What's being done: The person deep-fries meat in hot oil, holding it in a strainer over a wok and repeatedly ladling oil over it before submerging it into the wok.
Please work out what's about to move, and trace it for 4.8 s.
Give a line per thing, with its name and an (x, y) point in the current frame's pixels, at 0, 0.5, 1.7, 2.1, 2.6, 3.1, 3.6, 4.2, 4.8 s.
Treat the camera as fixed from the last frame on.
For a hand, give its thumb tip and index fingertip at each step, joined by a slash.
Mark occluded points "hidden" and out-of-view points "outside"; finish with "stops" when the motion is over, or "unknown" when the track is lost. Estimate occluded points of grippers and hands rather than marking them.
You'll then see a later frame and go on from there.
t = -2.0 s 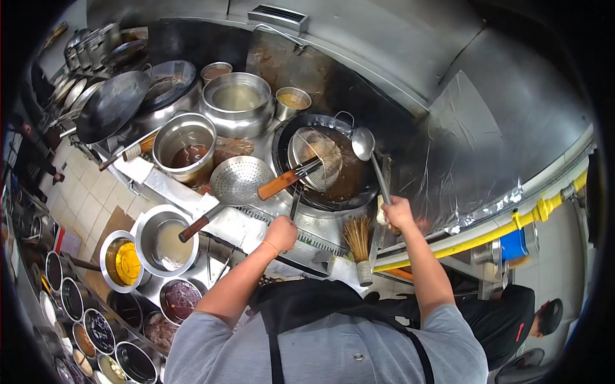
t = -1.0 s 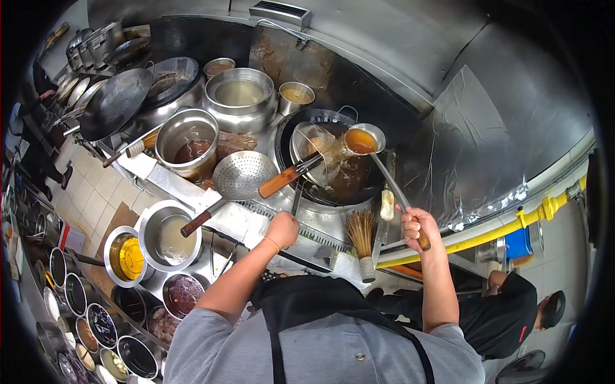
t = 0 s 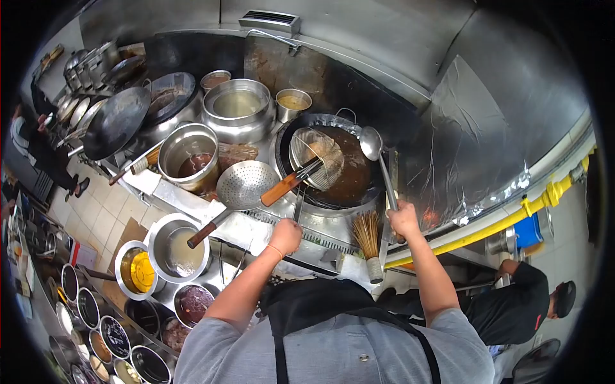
long-handled steel ladle: (382, 166) (377, 195) (374, 157) (392, 180) (396, 197) (398, 159) (395, 155) (398, 200) (402, 155)
fine-mesh skimmer with metal handle: (308, 170) (307, 169) (311, 167) (329, 165) (328, 166) (329, 167) (329, 167) (328, 166) (320, 166)
piece of meat: (322, 153) (321, 152) (323, 151) (343, 151) (340, 151) (341, 154) (343, 154) (338, 151) (332, 151)
right hand: (390, 209)/(391, 208) (410, 225)/(397, 225) (394, 195)/(392, 198) (393, 216)/(394, 216) (412, 228)/(406, 228) (401, 193)/(404, 201) (398, 201)/(396, 203) (412, 224)/(408, 224) (416, 189)/(410, 188)

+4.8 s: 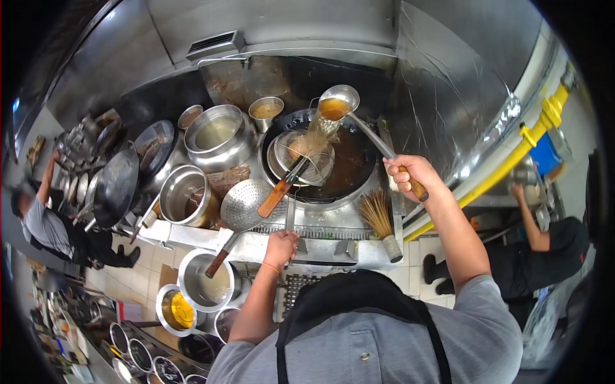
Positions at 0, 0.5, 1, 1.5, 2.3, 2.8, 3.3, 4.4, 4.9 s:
long-handled steel ladle: (365, 130) (355, 126) (361, 133) (372, 169) (336, 126) (356, 166) (350, 162) (368, 157) (372, 152)
fine-mesh skimmer with metal handle: (296, 168) (296, 167) (296, 167) (295, 168) (294, 170) (295, 169) (294, 167) (310, 168) (310, 168)
piece of meat: (303, 149) (300, 149) (302, 149) (299, 148) (297, 150) (296, 149) (294, 151) (317, 154) (317, 154)
left hand: (295, 233)/(298, 238) (295, 233)/(298, 237) (296, 234)/(298, 238) (298, 234)/(301, 238) (296, 233)/(301, 240) (298, 235)/(301, 242) (297, 236)/(299, 241) (287, 207)/(283, 219) (262, 191)/(257, 189)
right hand: (393, 159)/(387, 160) (383, 159)/(380, 160) (383, 179)/(383, 181) (395, 192)/(394, 194) (367, 174)/(367, 173) (381, 200)/(380, 203) (395, 187)/(384, 189) (381, 196)/(384, 196) (384, 181)/(389, 189)

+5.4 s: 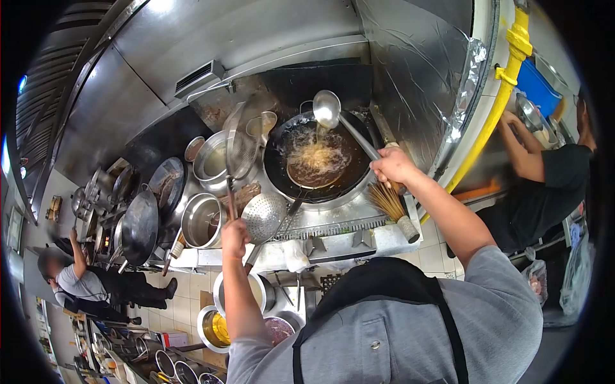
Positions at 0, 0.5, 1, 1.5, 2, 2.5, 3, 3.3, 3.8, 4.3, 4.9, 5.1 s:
long-handled steel ladle: (353, 132) (360, 148) (350, 128) (359, 139) (355, 140) (345, 151) (357, 141) (357, 152) (341, 148) (338, 156) (334, 150) (336, 161)
wire strainer with wooden handle: (240, 146) (195, 211) (197, 222) stops
fine-mesh skimmer with metal handle: (313, 170) (313, 170) (313, 170) (317, 167) (309, 156) (314, 164) (307, 166) stops
piece of meat: (316, 156) (316, 156) (316, 156) (314, 156) (307, 143) (317, 140) (303, 161) (302, 162) (307, 162) stops
left hand: (242, 222)/(242, 222) (215, 259)/(219, 253) (230, 279)/(260, 268) (309, 212)/(313, 218) (310, 223)/(315, 226) (312, 218)/(307, 226) (302, 215)/(305, 219) (305, 214)/(302, 221) (306, 218)/(302, 226) stops
right hand: (373, 164)/(377, 167) (377, 169)/(379, 174) (373, 163)/(376, 165) (388, 177)/(387, 175) (385, 176)/(386, 177) (379, 188)/(378, 182) (383, 178)/(384, 170) (380, 178)/(384, 181) (391, 183)/(383, 167) (394, 186)/(383, 170) (395, 187)/(386, 169) (398, 195)/(387, 178)

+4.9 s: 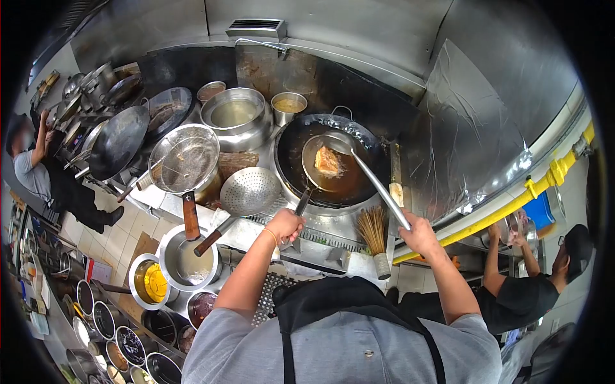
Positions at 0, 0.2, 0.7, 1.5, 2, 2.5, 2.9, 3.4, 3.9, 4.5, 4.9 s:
long-handled steel ladle: (363, 166) (360, 178) (369, 190) (361, 179) stops
wire strainer with wooden handle: (184, 164) (184, 164) (184, 164) (184, 164) (184, 163) (185, 164) (267, 126) (322, 166) stops
fine-mesh skimmer with metal handle: (323, 166) (323, 167) (322, 169) (322, 170) (322, 168) (322, 168) (329, 166) (336, 163) (331, 168) (327, 162) (321, 152)
left hand: (301, 222)/(303, 223) (303, 219)/(301, 225) (306, 217)/(302, 222) (300, 197)/(304, 212) (190, 215)/(175, 216) (198, 209)/(202, 210) (260, 192)/(260, 194) (312, 194)/(315, 199) (303, 192)/(307, 200) (307, 190)/(312, 200) (283, 186)/(281, 194)
right hand: (404, 227)/(403, 208) (403, 235)/(400, 215) (409, 244)/(405, 226) (393, 236)/(394, 218) (376, 222)/(379, 204) (356, 212)/(368, 194) (318, 195)/(320, 201) (327, 195)/(328, 207) (348, 225)/(356, 223) (338, 200)/(341, 207) unknown

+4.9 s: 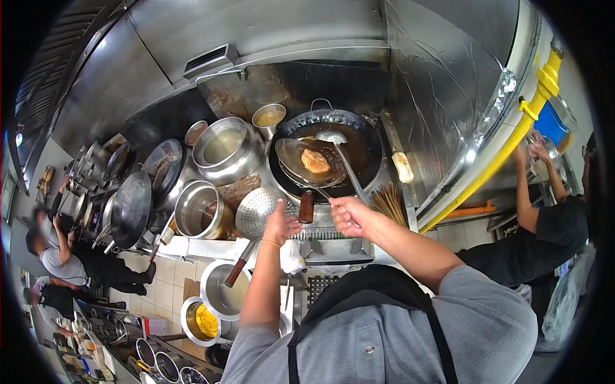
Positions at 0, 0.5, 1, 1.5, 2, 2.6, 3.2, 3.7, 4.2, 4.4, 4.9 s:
fine-mesh skimmer with metal handle: (302, 156) (289, 146) (285, 139) (238, 151) (293, 168) (314, 166) stops
left hand: (281, 200)/(285, 207) (276, 210)/(280, 215) (299, 190)/(296, 199) (270, 206)/(275, 212) (295, 213)/(299, 218) (292, 191)/(306, 210) (274, 266)/(286, 272) (350, 348)/(343, 356) (348, 362)/(330, 356) outside unknown

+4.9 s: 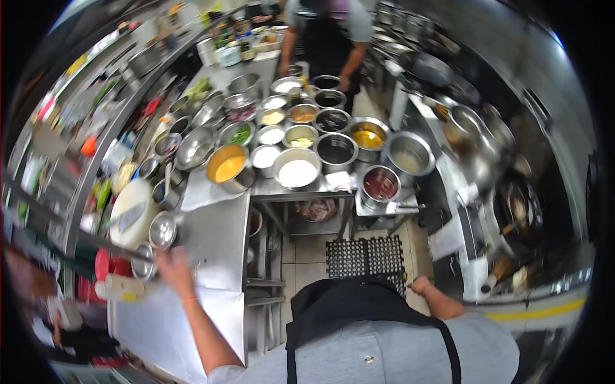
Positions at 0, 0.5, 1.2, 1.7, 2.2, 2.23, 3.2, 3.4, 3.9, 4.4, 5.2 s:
long-handled steel ladle: (515, 221) (515, 221) (515, 221) (515, 221) (536, 218) (537, 219) (531, 225) (530, 226) (539, 228) (531, 227) (533, 238)
wire strainer with wooden handle: (516, 206) (516, 206) (516, 206) (516, 206) (516, 206) (516, 206) (521, 198) (522, 198) (526, 197) stops

